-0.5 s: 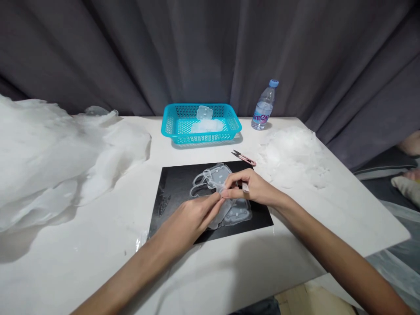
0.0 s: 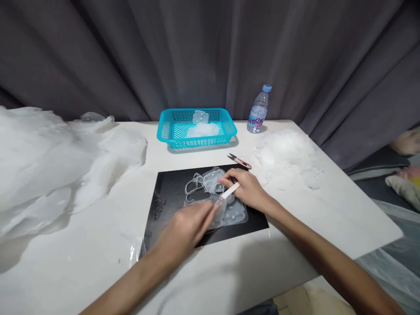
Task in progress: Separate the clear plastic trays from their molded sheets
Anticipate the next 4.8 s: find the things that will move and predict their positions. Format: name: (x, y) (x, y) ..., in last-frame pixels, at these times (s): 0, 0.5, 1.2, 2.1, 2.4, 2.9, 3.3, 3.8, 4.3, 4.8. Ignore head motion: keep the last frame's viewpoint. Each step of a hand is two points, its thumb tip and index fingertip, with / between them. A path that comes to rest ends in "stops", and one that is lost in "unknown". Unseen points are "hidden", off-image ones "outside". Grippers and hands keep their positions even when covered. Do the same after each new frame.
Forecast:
clear plastic tray: (217, 211) (211, 207) (214, 202) (218, 213) (218, 209) (201, 132) stops
flat white craft knife: (230, 191) (239, 195) (247, 207) (255, 212) (250, 205) (236, 135) (261, 196) (259, 209) (254, 221) (257, 229)
left hand: (215, 210)/(215, 217) (219, 199)/(216, 200) (212, 200)/(211, 199) (211, 200)/(205, 208) (208, 196)/(211, 201) (210, 216)/(215, 195) (215, 238)/(224, 219) (218, 242)/(226, 215) (220, 247)/(227, 215) (223, 248)/(226, 216)
right hand: (221, 179)/(223, 187) (219, 198)/(221, 201) (227, 194)/(225, 189) (226, 200)/(227, 201) (225, 195)/(228, 196) (229, 122)/(226, 133) (239, 189)/(233, 197) (234, 211)/(234, 212) (231, 217)/(228, 218) (233, 218)/(230, 221)

